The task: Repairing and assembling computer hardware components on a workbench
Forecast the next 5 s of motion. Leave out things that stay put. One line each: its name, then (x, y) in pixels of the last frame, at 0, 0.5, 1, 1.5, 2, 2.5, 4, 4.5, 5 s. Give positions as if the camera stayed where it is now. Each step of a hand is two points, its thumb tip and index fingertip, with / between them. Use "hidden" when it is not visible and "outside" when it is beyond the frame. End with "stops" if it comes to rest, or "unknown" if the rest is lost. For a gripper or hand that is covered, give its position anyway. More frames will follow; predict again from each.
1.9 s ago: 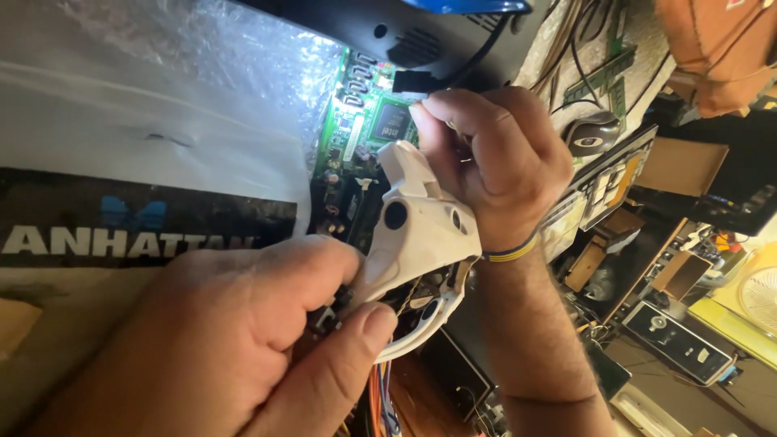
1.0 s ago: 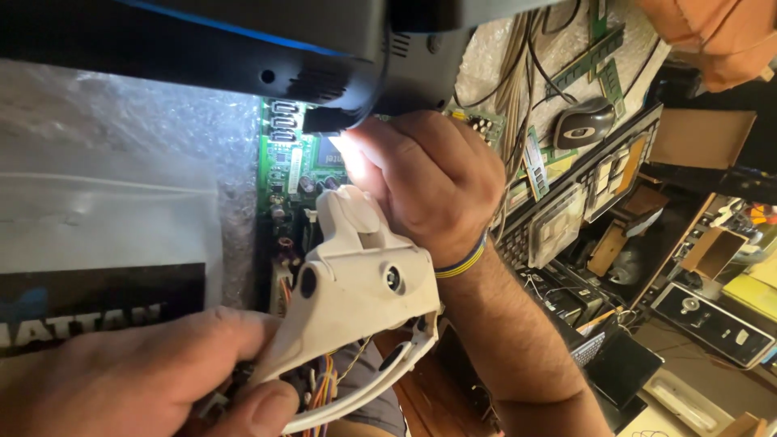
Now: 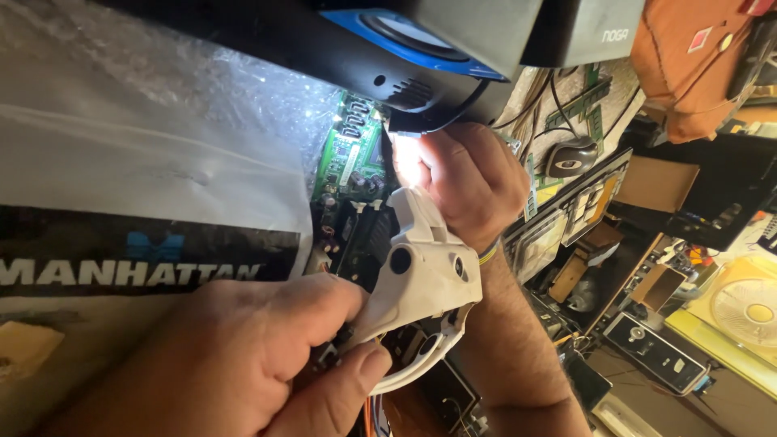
white headband magnifier with LED light: (422, 279) (423, 279) (420, 278) (419, 279) (416, 282) (415, 283) hidden (290, 293) outside
twisted yellow-white wire with power switch: hidden hidden (422, 154) hidden hidden hidden hidden (358, 200) (450, 352)
left hand: (375, 365)/(339, 375) (384, 362)/(331, 379) (393, 358)/(324, 384) (397, 358)/(314, 391) (403, 361)/(319, 392) (400, 364)/(313, 398) unknown
right hand: (439, 123)/(421, 133) (435, 124)/(416, 138) (433, 125)/(431, 135) (410, 108)/(410, 125) (402, 120)/(400, 123) (404, 127)/(406, 109) (420, 286)/(410, 213) (428, 327)/(436, 263) outside/(450, 419)

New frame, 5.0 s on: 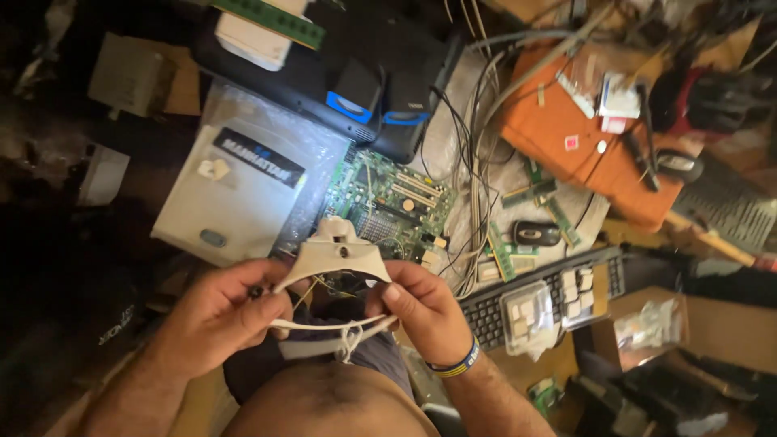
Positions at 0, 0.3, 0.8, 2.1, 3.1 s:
white headband magnifier with LED light: (338, 269) (391, 206) (373, 79) (293, 314) (244, 419)
twisted yellow-white wire with power switch: (364, 206) (273, 294) (260, 248) (209, 308) hidden
left hand: (279, 304)/(303, 277) (187, 294)/(187, 243) (231, 211)/(214, 150) (175, 262)/(184, 227) (274, 355)/(267, 328)
right hand: (390, 289)/(371, 273) (445, 215)/(426, 216) (443, 96)/(431, 94) (371, 348)/(371, 313) (307, 369)/(303, 356)

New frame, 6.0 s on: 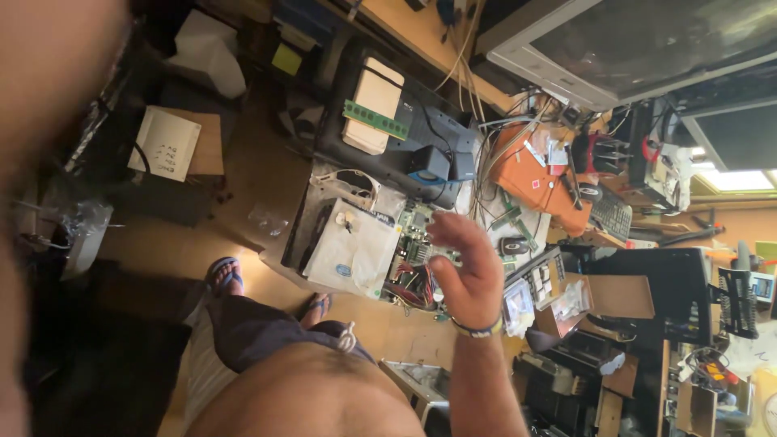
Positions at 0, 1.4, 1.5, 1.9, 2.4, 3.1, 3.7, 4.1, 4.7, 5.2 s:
right hand: (433, 258)/(443, 220) (341, 306)/(378, 228) (349, 309)/(387, 221) (350, 311)/(383, 219) (342, 309)/(377, 219) (341, 271)/(361, 230) (327, 241)/(333, 233) (316, 243)/(316, 232) stops

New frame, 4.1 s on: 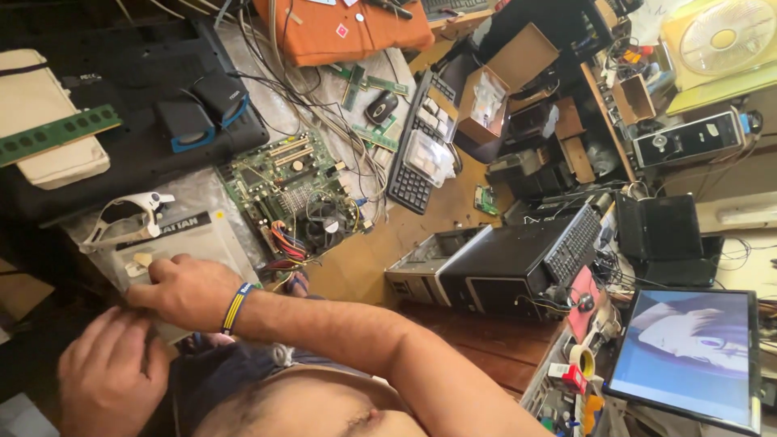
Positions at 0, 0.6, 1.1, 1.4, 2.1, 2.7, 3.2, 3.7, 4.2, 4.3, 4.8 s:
left hand: (147, 330)/(143, 316) (166, 330)/(153, 317) (163, 336)/(153, 318) (163, 335)/(154, 320) (163, 341)/(154, 323) (166, 342)/(155, 322) (177, 342)/(160, 331) (157, 313)/(140, 307) (107, 235)/(87, 232) (97, 229)/(91, 230) (100, 221)/(111, 214)
right hand: (151, 309)/(141, 298) (151, 303)/(142, 290) (151, 304)/(144, 290) (152, 305)/(145, 290) (151, 305)/(144, 286) (154, 309)/(150, 284) (228, 246)/(223, 239) (246, 178)/(254, 170) (228, 196)/(224, 182) (206, 211)/(191, 194) (153, 207)/(144, 191)

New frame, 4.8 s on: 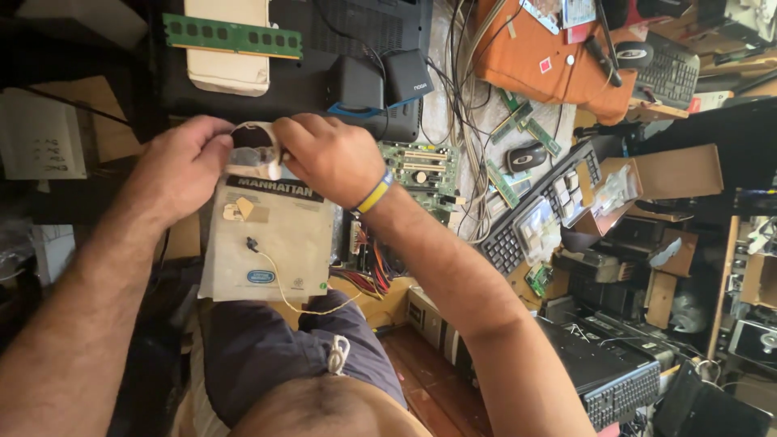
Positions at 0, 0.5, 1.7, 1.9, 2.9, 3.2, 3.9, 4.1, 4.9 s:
white headband magnifier with LED light: (253, 148) (312, 263) (337, 259) (332, 236) (340, 215) (360, 219) (372, 217) (368, 211) (366, 187)
twisted yellow-white wire with power switch: (313, 312) (313, 312) (313, 312) (313, 312) (306, 298) (294, 285) (297, 280) (297, 277) (352, 257)
left hand: (227, 138)/(239, 133) (275, 237)/(282, 218) (307, 260)/(305, 228) (307, 233)/(298, 211) (321, 218)/(313, 199) (350, 203)/(335, 188) (354, 195)/(344, 177) (354, 192)/(343, 178) (349, 184)/(334, 174)
right hand: (281, 151)/(283, 133) (323, 279)/(333, 235) (370, 260)/(361, 240) (397, 197)/(396, 181) (374, 148)/(379, 153) (374, 151)/(376, 152) (373, 145)/(384, 153) (382, 146)/(385, 146) (380, 144)/(382, 146)

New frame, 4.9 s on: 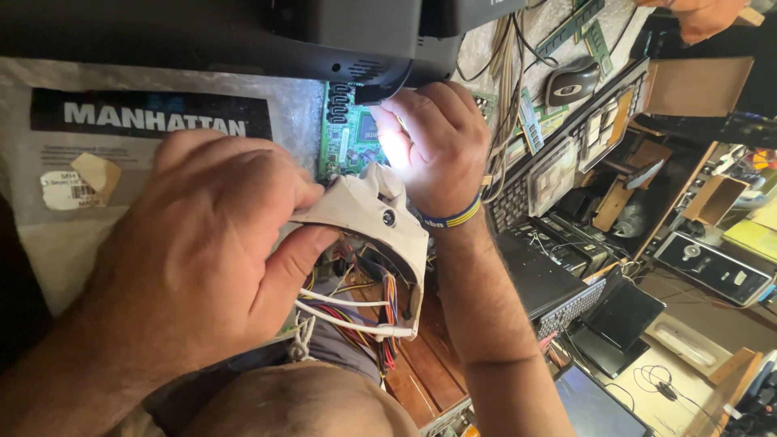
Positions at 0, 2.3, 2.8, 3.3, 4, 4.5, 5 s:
white headband magnifier with LED light: (370, 237) hidden (324, 266) outside outside outside (96, 381)
twisted yellow-white wire with power switch: (334, 291) (341, 296) (394, 251) (394, 251) (387, 231) (402, 306) outside
right hand: (382, 95)/(386, 100) (384, 92)/(376, 104) (476, 257)/(474, 239) (274, 428)/(296, 412) (89, 232)/(80, 188) (55, 259)/(60, 207) outside

